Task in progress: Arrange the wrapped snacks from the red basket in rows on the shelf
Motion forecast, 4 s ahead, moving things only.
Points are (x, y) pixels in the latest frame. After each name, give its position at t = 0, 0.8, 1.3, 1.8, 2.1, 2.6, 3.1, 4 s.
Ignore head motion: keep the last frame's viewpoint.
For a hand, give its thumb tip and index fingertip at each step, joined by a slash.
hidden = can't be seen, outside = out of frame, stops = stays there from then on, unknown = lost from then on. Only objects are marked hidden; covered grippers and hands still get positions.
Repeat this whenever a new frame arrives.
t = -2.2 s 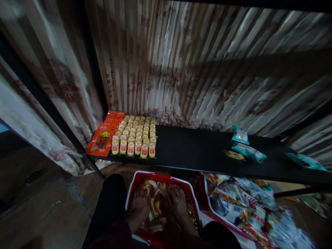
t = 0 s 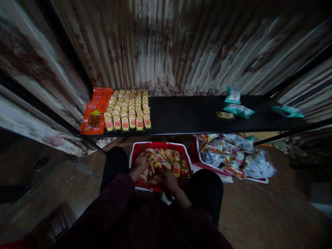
yellow wrapped cake with red label: hidden hidden (156, 158) (158, 157) (158, 154) (159, 145) (160, 143) (168, 133)
right hand: (157, 177)/(157, 169) (163, 168)/(161, 164) (165, 169)/(163, 164) (163, 156)/(162, 150) (163, 154)/(162, 148) (163, 151)/(162, 145) (163, 148)/(163, 144) (169, 138)/(170, 134)

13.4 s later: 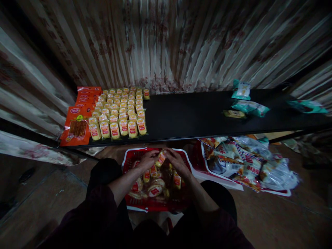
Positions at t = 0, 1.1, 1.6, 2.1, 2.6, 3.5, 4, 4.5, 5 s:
yellow wrapped cake with red label: (161, 158) (164, 153) (166, 147) (165, 141) (166, 141) (164, 142) (163, 141) (166, 142) (167, 142)
left hand: (159, 158)/(160, 152) (161, 155)/(160, 152) (161, 152)/(161, 148) (160, 146)/(161, 142) (163, 148)/(163, 143) (166, 148)/(166, 145) (165, 148)/(164, 144) stops
right hand: (165, 152)/(163, 150) (168, 158)/(168, 152) (168, 152)/(169, 149) (168, 145)/(168, 143) (169, 147)/(170, 145) (169, 152)/(167, 147) (168, 151)/(166, 148) (172, 151)/(169, 146) (174, 151)/(170, 146)

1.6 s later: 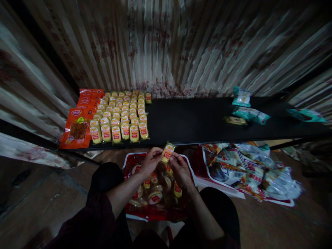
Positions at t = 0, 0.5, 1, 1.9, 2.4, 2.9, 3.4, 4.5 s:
yellow wrapped cake with red label: (168, 153) (167, 146) (168, 146) (166, 148) (165, 146) (169, 147) (169, 147) (163, 124)
left hand: (163, 158)/(163, 154) (161, 152)/(163, 147) (165, 153)/(165, 149) (168, 154)/(168, 150) (167, 154)/(166, 150) (166, 153)/(166, 150) (167, 154)/(165, 149) (157, 134)/(161, 125)
right hand: (170, 158)/(171, 155) (170, 151)/(170, 148) (171, 152)/(172, 150) (171, 158)/(169, 153) (171, 157)/(168, 154) (175, 157)/(171, 152) (176, 157)/(172, 152) (164, 130)/(165, 127)

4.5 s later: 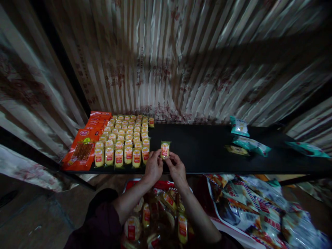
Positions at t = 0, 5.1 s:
yellow wrapped cake with red label: (165, 150) (152, 127)
left hand: (159, 160)/(163, 151) (166, 178)/(163, 166)
right hand: (166, 156)/(167, 153) (160, 172)/(157, 163)

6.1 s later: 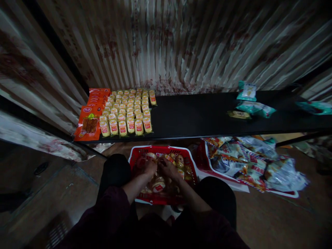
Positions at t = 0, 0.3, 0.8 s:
right hand: (159, 163)/(157, 159) (159, 161)/(157, 161) (162, 157)/(159, 155)

